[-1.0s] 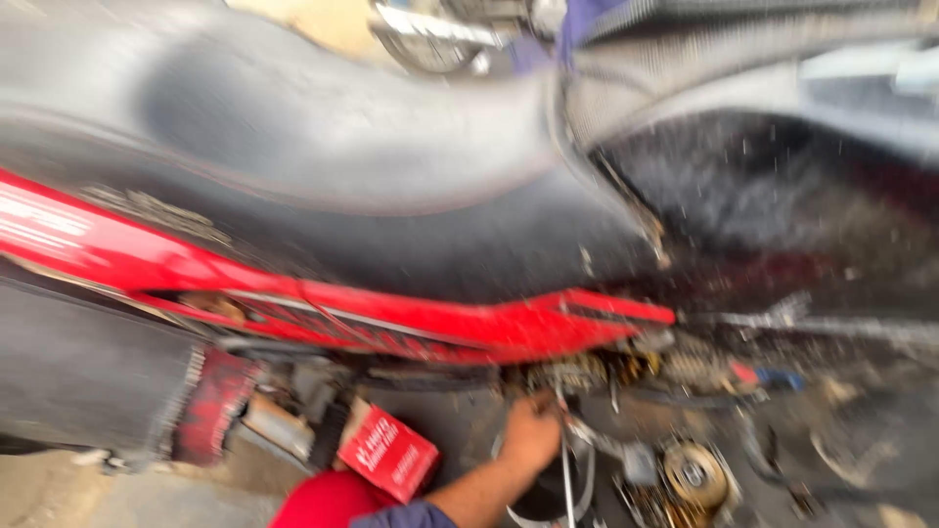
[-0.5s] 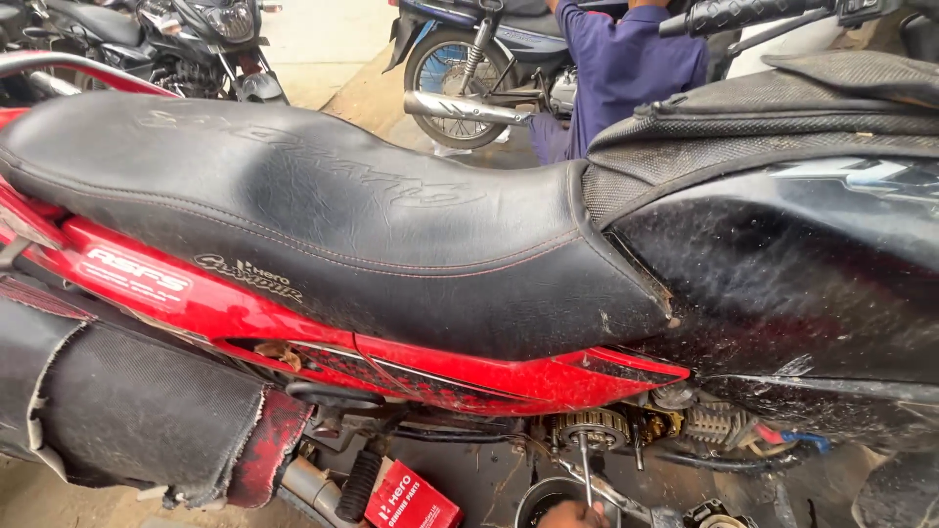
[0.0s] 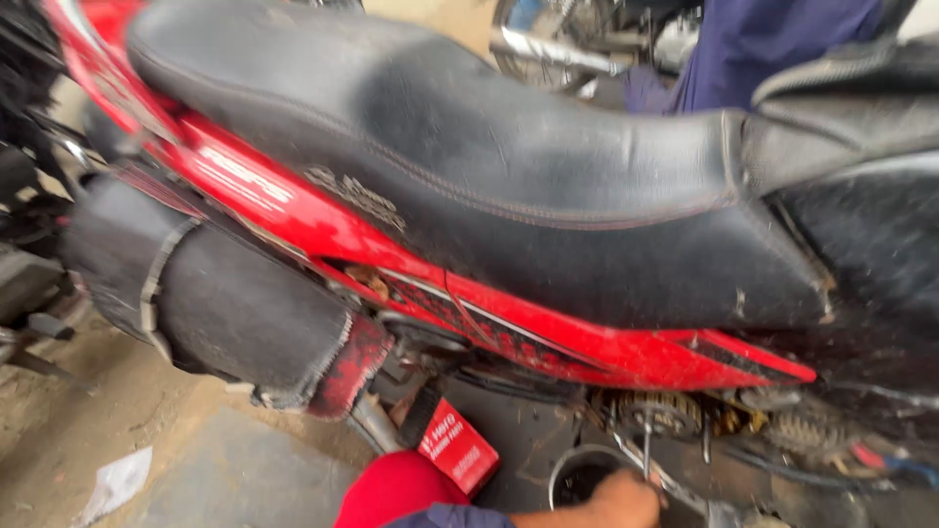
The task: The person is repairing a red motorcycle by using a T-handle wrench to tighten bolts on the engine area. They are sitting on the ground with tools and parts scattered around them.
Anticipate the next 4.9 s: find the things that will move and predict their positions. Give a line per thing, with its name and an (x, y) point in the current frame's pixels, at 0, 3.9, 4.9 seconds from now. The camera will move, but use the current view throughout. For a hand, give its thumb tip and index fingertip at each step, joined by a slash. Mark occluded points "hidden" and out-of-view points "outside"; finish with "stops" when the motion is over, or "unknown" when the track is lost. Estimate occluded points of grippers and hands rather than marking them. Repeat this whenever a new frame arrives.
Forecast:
silver T-handle wrench: (647, 484) (639, 494) (651, 512)
left hand: (664, 469)/(663, 496) (644, 414)/(668, 440) (664, 444)/(668, 459)
right hand: (585, 519)/outside outside outside

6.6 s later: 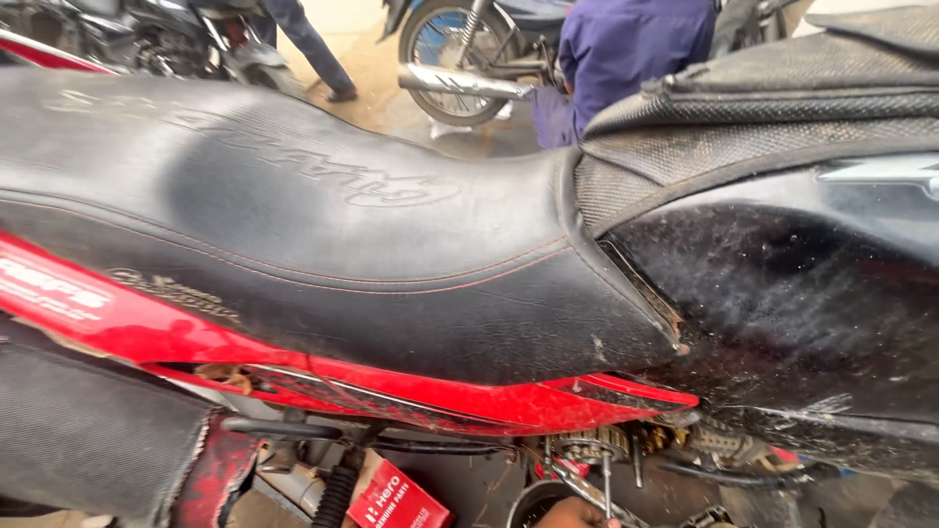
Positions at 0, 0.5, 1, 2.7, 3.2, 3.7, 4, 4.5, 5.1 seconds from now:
silver T-handle wrench: (607, 503) (594, 506) (577, 510) outside outside outside outside outside outside
left hand: (601, 496)/(611, 499) outside (488, 504)/(503, 511) (609, 504)/(619, 511) (589, 486)/(600, 518) (597, 487)/(614, 507) outside (610, 519)/outside (581, 502)/(589, 496)

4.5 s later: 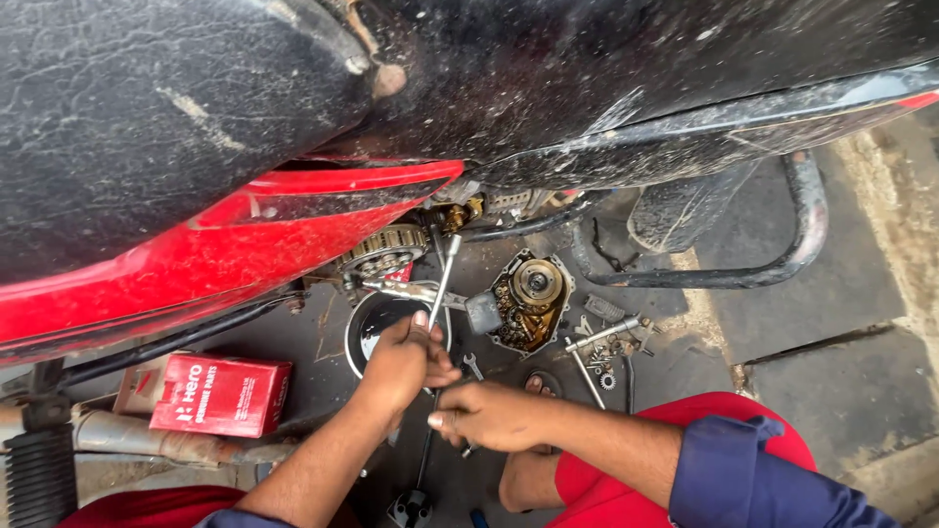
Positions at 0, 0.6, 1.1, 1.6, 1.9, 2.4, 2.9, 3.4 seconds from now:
silver T-handle wrench: (428, 345) (413, 378) (410, 385) (403, 384) (406, 379) (407, 384) (416, 383) (444, 366)
left hand: (421, 316)/(440, 341) (385, 316)/(395, 303) (384, 306)/(396, 297) (380, 298)/(398, 295) (377, 291)/(402, 292) (368, 267)/(393, 280) (370, 260)/(391, 265) (373, 256)/(406, 270)
right hand: (433, 420)/(445, 434) (436, 430)/(433, 449) (427, 432)/(413, 443) (405, 451)/(407, 458) (420, 457)/(425, 465) (410, 436)/(413, 439) (404, 416)/(412, 418) (445, 391)/(439, 397)

